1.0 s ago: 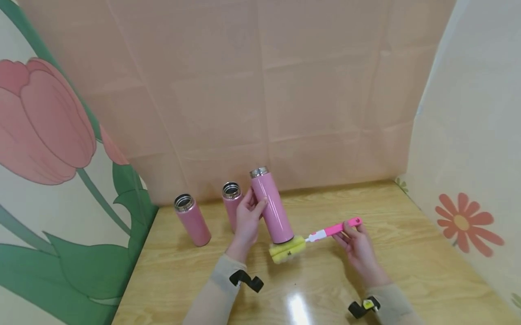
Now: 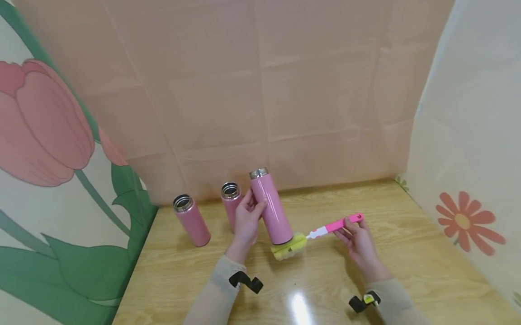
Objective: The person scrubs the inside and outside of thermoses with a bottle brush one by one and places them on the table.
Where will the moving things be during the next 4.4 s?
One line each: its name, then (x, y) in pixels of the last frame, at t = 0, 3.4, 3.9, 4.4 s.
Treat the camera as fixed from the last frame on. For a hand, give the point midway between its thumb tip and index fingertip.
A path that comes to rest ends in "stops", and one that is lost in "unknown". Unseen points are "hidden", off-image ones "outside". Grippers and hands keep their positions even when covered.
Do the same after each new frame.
pink thermos: (271, 208) (302, 203) stops
bottle brush with pink handle and yellow sponge: (318, 233) (363, 217) (354, 218) hidden
left hand: (270, 191) (299, 199) (270, 209) (235, 208)
right hand: (357, 217) (408, 214) (400, 212) unknown

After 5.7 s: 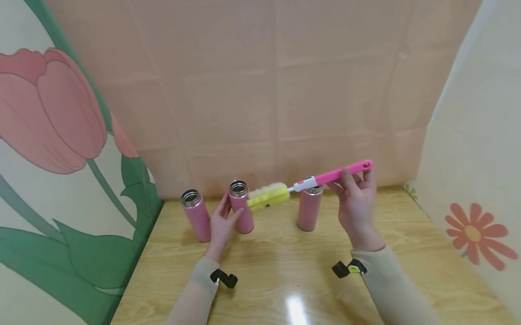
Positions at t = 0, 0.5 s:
bottle brush with pink handle and yellow sponge: (309, 183) (272, 154)
right hand: (357, 167) (308, 136)

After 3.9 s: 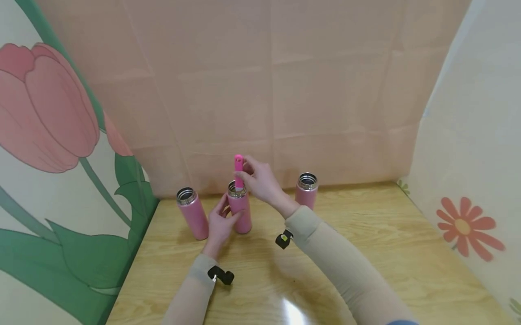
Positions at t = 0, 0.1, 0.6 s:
right hand: (244, 168) (245, 164) (253, 149)

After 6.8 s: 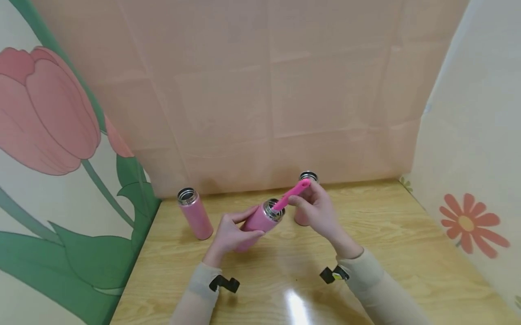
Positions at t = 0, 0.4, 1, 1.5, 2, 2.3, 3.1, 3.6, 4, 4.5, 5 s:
pink thermos: (259, 224) (257, 231) (256, 236) (257, 235) (258, 234) (263, 230) (260, 230) (259, 232) (259, 232) (258, 231) (254, 231)
bottle brush with pink handle and yellow sponge: (282, 204) (293, 198) (300, 196) (302, 196) (295, 203) (282, 207) (291, 198) (297, 194) (302, 190) (307, 184) (306, 182)
right hand: (301, 195) (320, 182) (333, 177) (331, 176) (314, 192) (300, 199) (315, 181) (326, 174) (334, 169) (340, 163) (340, 159)

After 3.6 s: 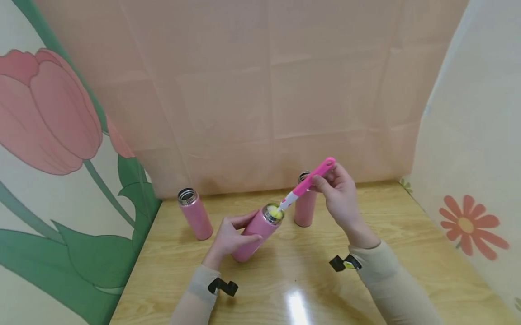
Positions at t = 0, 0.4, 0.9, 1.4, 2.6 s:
bottle brush with pink handle and yellow sponge: (296, 194) (300, 191) (305, 184) (304, 183) (327, 172)
right hand: (325, 175) (332, 169) (338, 163) (338, 160) (376, 144)

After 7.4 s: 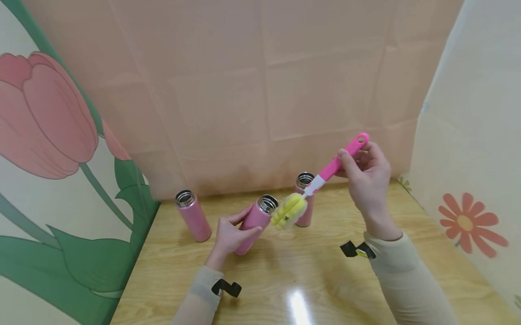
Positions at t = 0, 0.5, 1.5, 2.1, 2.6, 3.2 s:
pink thermos: hidden (252, 226) (259, 224) (263, 223) (262, 220) (261, 215)
bottle brush with pink handle and yellow sponge: hidden (313, 181) (313, 186) (312, 191) (309, 195) (308, 203)

